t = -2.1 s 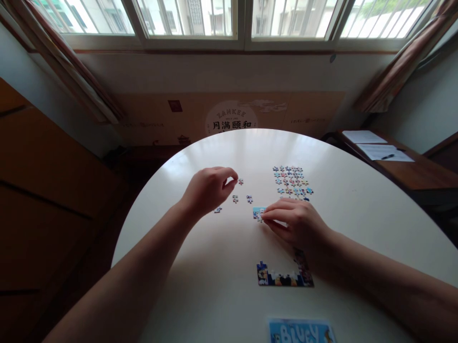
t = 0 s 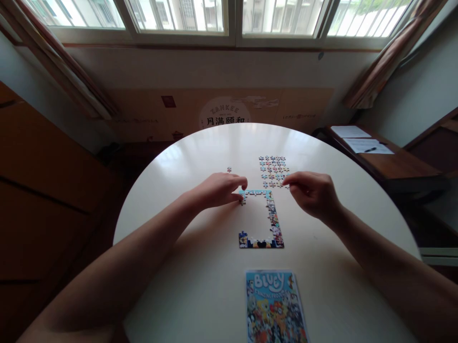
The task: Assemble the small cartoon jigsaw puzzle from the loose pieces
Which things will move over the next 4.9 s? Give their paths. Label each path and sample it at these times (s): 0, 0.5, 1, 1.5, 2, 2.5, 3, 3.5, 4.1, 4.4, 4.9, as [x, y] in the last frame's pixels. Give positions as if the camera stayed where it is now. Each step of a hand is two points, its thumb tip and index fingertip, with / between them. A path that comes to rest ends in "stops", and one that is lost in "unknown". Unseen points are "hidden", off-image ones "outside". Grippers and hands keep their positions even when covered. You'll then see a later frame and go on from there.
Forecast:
small pale multicolored jigsaw piece: [221, 183] [221, 183] [221, 183] [221, 184] [213, 196] [229, 188] [245, 194] [247, 198] [239, 204] stops
left hand: [239, 197]/[242, 193] [227, 161]/[226, 157] [213, 172]/[215, 172] [222, 187]/[225, 187] [210, 203]/[214, 204] [228, 193]/[234, 191] [244, 195]/[242, 193] [248, 199]/[244, 199] [237, 200]/[241, 203] stops
right hand: [292, 186]/[282, 189] [288, 189]/[279, 191] [288, 189]/[280, 192] [287, 190]/[279, 193] [285, 193]/[277, 196] [277, 202]/[269, 205] [250, 197]/[246, 199] [253, 203]/[248, 205] [248, 206]/[244, 210] stops

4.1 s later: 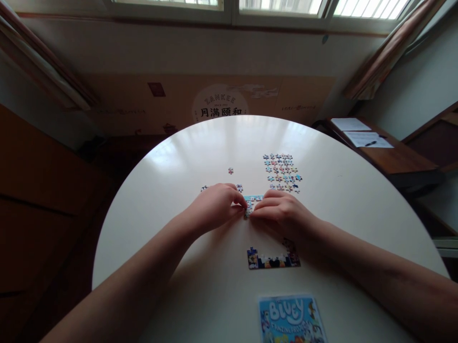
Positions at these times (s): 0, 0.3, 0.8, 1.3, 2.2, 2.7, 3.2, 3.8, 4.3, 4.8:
left hand: [243, 209]/[247, 211] [245, 210]/[247, 212] [244, 211]/[246, 212] [237, 194]/[235, 197] [230, 181]/[213, 193] [213, 169]/[198, 183] [200, 176]/[203, 179] [198, 193]/[201, 192] [201, 194]/[202, 194] [207, 195]/[204, 196]
right hand: [257, 216]/[252, 221] [255, 216]/[252, 221] [255, 218]/[250, 220] [277, 202]/[268, 205] [263, 232]/[249, 213] [272, 206]/[260, 197] [285, 195]/[275, 196] [283, 197]/[274, 201] [282, 198]/[273, 203] [279, 200]/[271, 206]

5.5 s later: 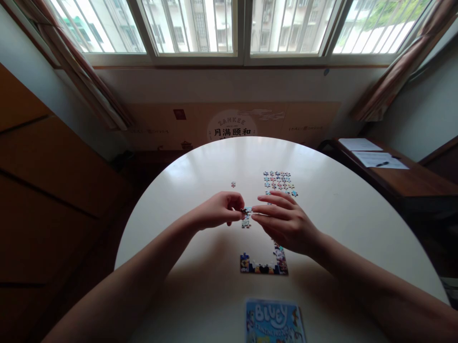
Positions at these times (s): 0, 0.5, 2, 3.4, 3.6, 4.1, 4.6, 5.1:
small dark-patterned jigsaw piece: [245, 212] [251, 216] [244, 231] [250, 230] [249, 229] [246, 232] stops
small pinkish jigsaw piece: [233, 184] [233, 184] [233, 184] [233, 184] [233, 184] [233, 184] [231, 196] [228, 210]
left hand: [245, 219]/[242, 215] [252, 228]/[256, 212] [243, 220]/[234, 221] [248, 228]/[233, 224] [250, 220]/[233, 223] [204, 169]/[208, 180] [232, 191]/[234, 188] [227, 209]/[229, 216]
right hand: [262, 222]/[253, 220] [258, 225]/[252, 226] [249, 234]/[246, 237] [255, 233]/[254, 238] [254, 234]/[253, 236] [274, 207]/[277, 214] [272, 206]/[271, 213] [274, 207]/[274, 217]

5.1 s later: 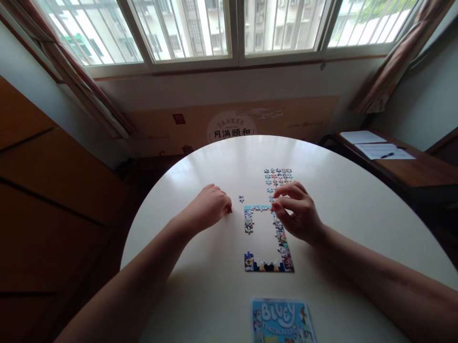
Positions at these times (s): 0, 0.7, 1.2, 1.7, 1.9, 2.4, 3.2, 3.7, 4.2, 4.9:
small pinkish jigsaw piece: [230, 210] [245, 226] [250, 228] [253, 229] [250, 232] [248, 236] stops
left hand: [228, 209]/[231, 216] [239, 228]/[243, 229] [251, 232]/[248, 225] [243, 226]/[239, 224] [243, 227]/[239, 227] [245, 230]/[252, 232] [246, 235]/[249, 233] [230, 194]/[220, 200] [229, 196]/[234, 192] [237, 206]/[236, 203]
right hand: [275, 203]/[276, 213] [266, 218]/[270, 225] [257, 232]/[254, 234] [258, 230]/[255, 232] [257, 232]/[254, 236] [255, 237]/[257, 241] [258, 236]/[259, 245] [257, 233]/[254, 237] [267, 212]/[261, 214] [269, 214]/[266, 217]

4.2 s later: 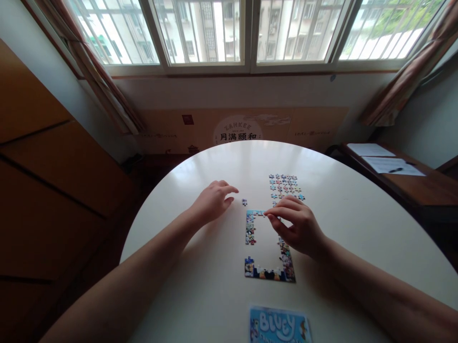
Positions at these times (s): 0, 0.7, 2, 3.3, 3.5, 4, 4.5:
small blue and white jigsaw piece: [245, 202] [242, 210] [237, 214] [237, 214] [237, 214] [237, 214] hidden
small purple-blue jigsaw piece: hidden hidden [217, 210] [218, 213] [218, 214] [218, 215] [242, 211]
left hand: [233, 199]/[238, 196] [240, 209]/[239, 207] [211, 214]/[214, 211] [209, 216]/[214, 216] [213, 216]/[217, 213] [214, 220]/[215, 218] [244, 214]/[246, 206]

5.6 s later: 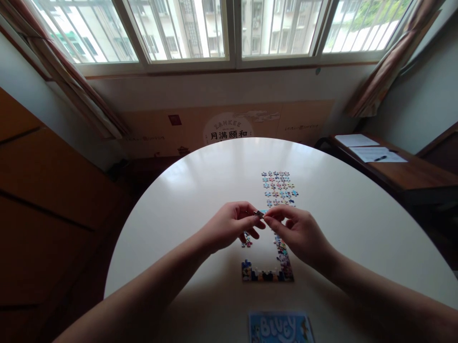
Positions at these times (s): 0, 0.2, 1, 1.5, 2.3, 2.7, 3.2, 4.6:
small purple-blue jigsaw piece: [260, 214] [259, 214] [262, 232] [259, 229] [252, 247] [244, 252] stops
left hand: [265, 221]/[259, 221] [265, 219]/[261, 225] [262, 230]/[255, 240] [260, 231]/[254, 240] [245, 231]/[230, 238] [243, 239]/[232, 241] [242, 240]/[232, 241] [223, 208]/[222, 205]
right hand: [266, 221]/[264, 222] [265, 221]/[264, 222] [263, 229]/[266, 235] [272, 224]/[264, 223] [259, 249]/[255, 252] [250, 257]/[248, 258] [250, 256]/[247, 256] [267, 241]/[262, 249]

